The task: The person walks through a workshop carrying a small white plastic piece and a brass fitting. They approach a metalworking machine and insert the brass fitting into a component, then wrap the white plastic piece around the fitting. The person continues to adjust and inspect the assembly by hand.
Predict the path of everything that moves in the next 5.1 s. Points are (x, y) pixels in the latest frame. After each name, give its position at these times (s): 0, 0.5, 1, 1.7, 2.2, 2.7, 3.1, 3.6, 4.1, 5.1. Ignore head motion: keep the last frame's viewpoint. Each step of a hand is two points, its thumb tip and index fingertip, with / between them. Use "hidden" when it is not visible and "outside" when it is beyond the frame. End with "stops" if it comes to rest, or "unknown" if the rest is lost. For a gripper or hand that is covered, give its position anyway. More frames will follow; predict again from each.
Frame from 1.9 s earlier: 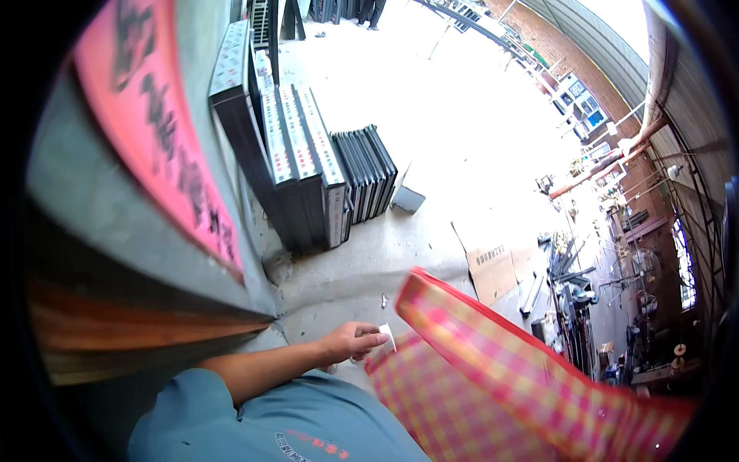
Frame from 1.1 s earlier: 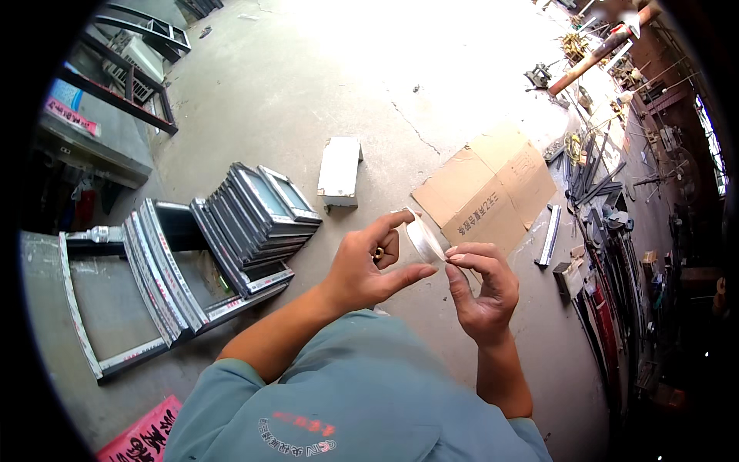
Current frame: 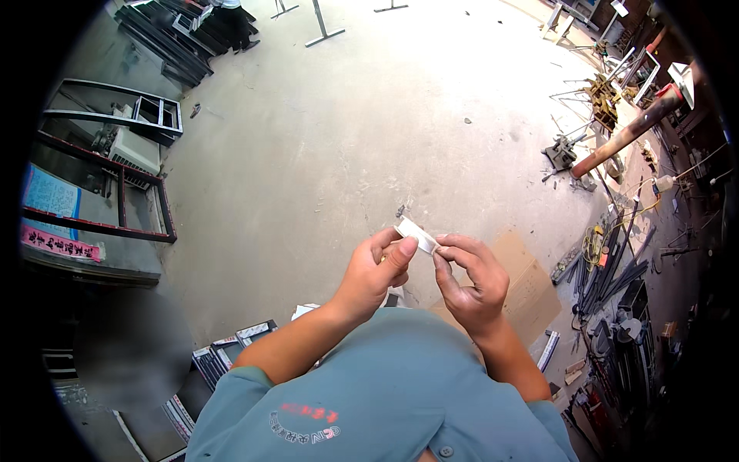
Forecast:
white tape roll: (417, 236) (455, 51) (459, 0) outside outside outside outside outside outside (581, 1)
small brass fitting: (398, 232) (438, 62) (451, 7) outside outside outside outside outside outside (578, 0)
left hand: (410, 237)/(418, 244) (460, 51)/(451, 61) outside/(454, 9) outside outside outside outside outside outside (581, 0)/(580, 2)
right hand: (441, 254)/(447, 249) (470, 59)/(474, 53) (472, 3)/outside outside outside outside outside outside outside (582, 2)/(582, 3)

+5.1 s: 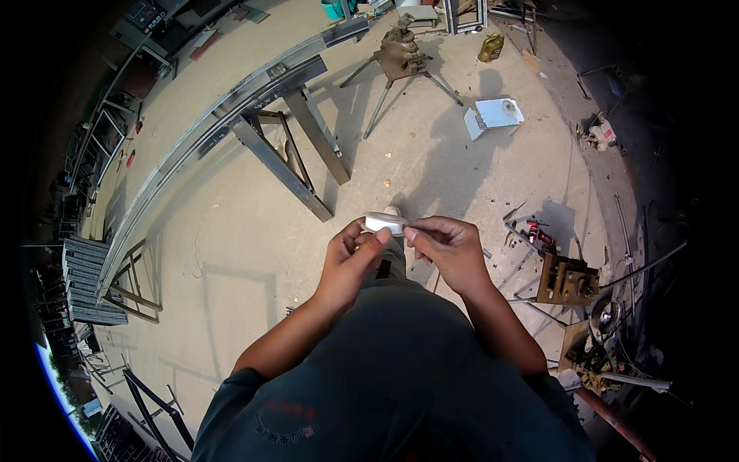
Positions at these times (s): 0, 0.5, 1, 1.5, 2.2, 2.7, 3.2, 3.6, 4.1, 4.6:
white tape roll: (386, 223) (444, 67) outside outside outside outside outside outside outside outside
small brass fitting: (380, 252) (421, 72) hidden hidden hidden hidden hidden hidden hidden hidden
left hand: (385, 231)/(388, 226) (452, 71)/(443, 70) outside/(472, 3) outside outside outside outside outside outside outside
right hand: (409, 232)/(407, 231) (462, 75)/(458, 78) (484, 7)/(483, 10) outside outside outside outside outside outside outside

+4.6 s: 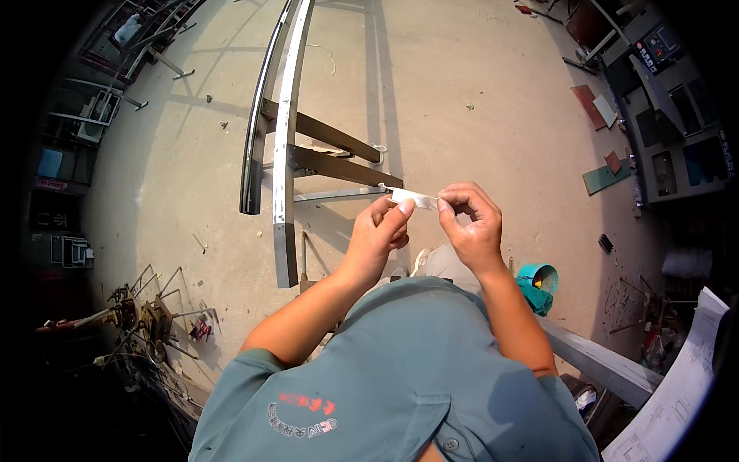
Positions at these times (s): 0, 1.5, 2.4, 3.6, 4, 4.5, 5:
white tape roll: (408, 199) (624, 66) (689, 204) (685, 344) (683, 373) (663, 411) (649, 439)
left hand: (407, 200)/(402, 218) (624, 63)/(620, 67) (693, 199)/(690, 197) (685, 348)/(681, 347) (683, 377)/(679, 376) (664, 413)/(661, 412) (650, 440)/(648, 439)
right hand: (443, 203)/(445, 199) (630, 115)/(631, 114) (685, 210)/(683, 209) (683, 350)/(684, 351) (679, 378)/(681, 380) (663, 413)/(663, 413) (633, 454)/(631, 457)

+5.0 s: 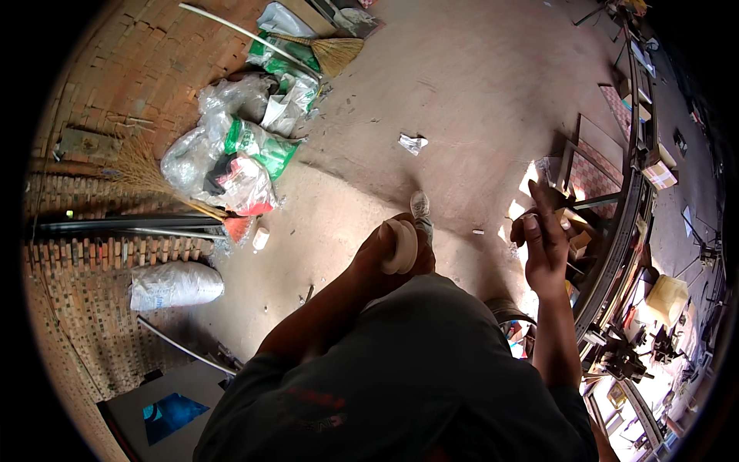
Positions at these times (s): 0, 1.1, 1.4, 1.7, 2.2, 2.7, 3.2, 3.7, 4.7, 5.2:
white tape roll: (398, 246) outside outside outside outside outside outside outside outside outside
left hand: (381, 217)/(403, 244) outside outside outside outside outside outside outside outside outside
right hand: (529, 219)/(530, 184) (594, 62)/(596, 63) (588, 53)/(593, 52) outside outside outside outside outside outside outside

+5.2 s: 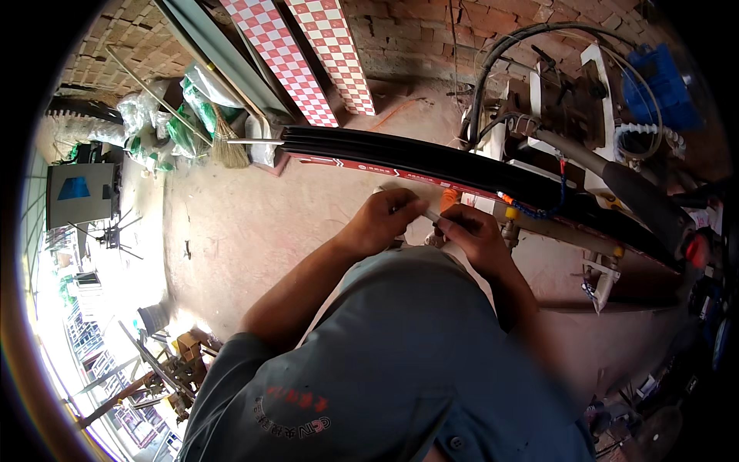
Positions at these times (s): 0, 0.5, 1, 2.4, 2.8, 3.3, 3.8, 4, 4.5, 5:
white tape roll: (440, 228) (448, 226) hidden hidden (440, 215) (446, 226) hidden hidden hidden (472, 255)
left hand: (418, 201)/(421, 211) (405, 214)/(419, 199) (405, 220)/(408, 208) (427, 210)/(431, 198) (420, 217)/(419, 195) (430, 228)/(432, 210) (429, 230)/(424, 207) (429, 230)/(423, 208) (432, 231)/(430, 203) (433, 234)/(431, 208)
right hand: (444, 224)/(439, 225) (451, 223)/(447, 221) (424, 212)/(418, 210) (436, 205)/(432, 201) (443, 212)/(438, 211) (450, 228)/(444, 225) (452, 227)/(446, 225) (453, 224)/(448, 222) (455, 225)/(450, 224) (458, 227)/(451, 224)

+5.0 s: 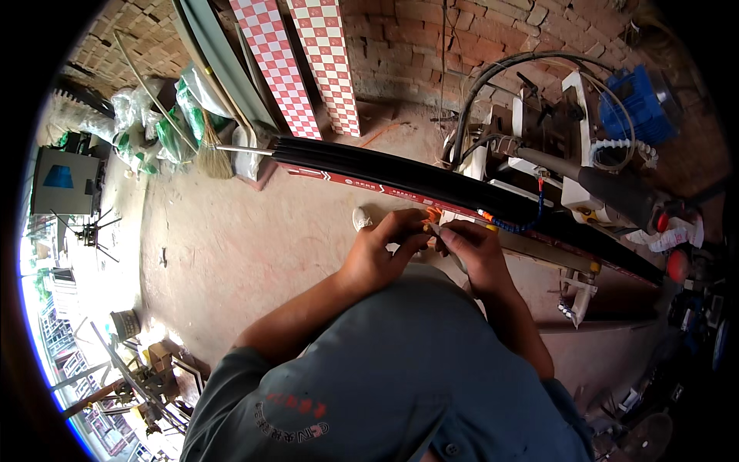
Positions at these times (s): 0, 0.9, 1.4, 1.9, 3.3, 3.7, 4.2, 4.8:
left hand: (421, 240)/(420, 215) (423, 243)/(424, 215) (426, 242)/(429, 220) (429, 242)/(431, 225) (428, 239)/(432, 222) (429, 237)/(434, 216) (427, 240)/(431, 221) (432, 249)/(439, 227)

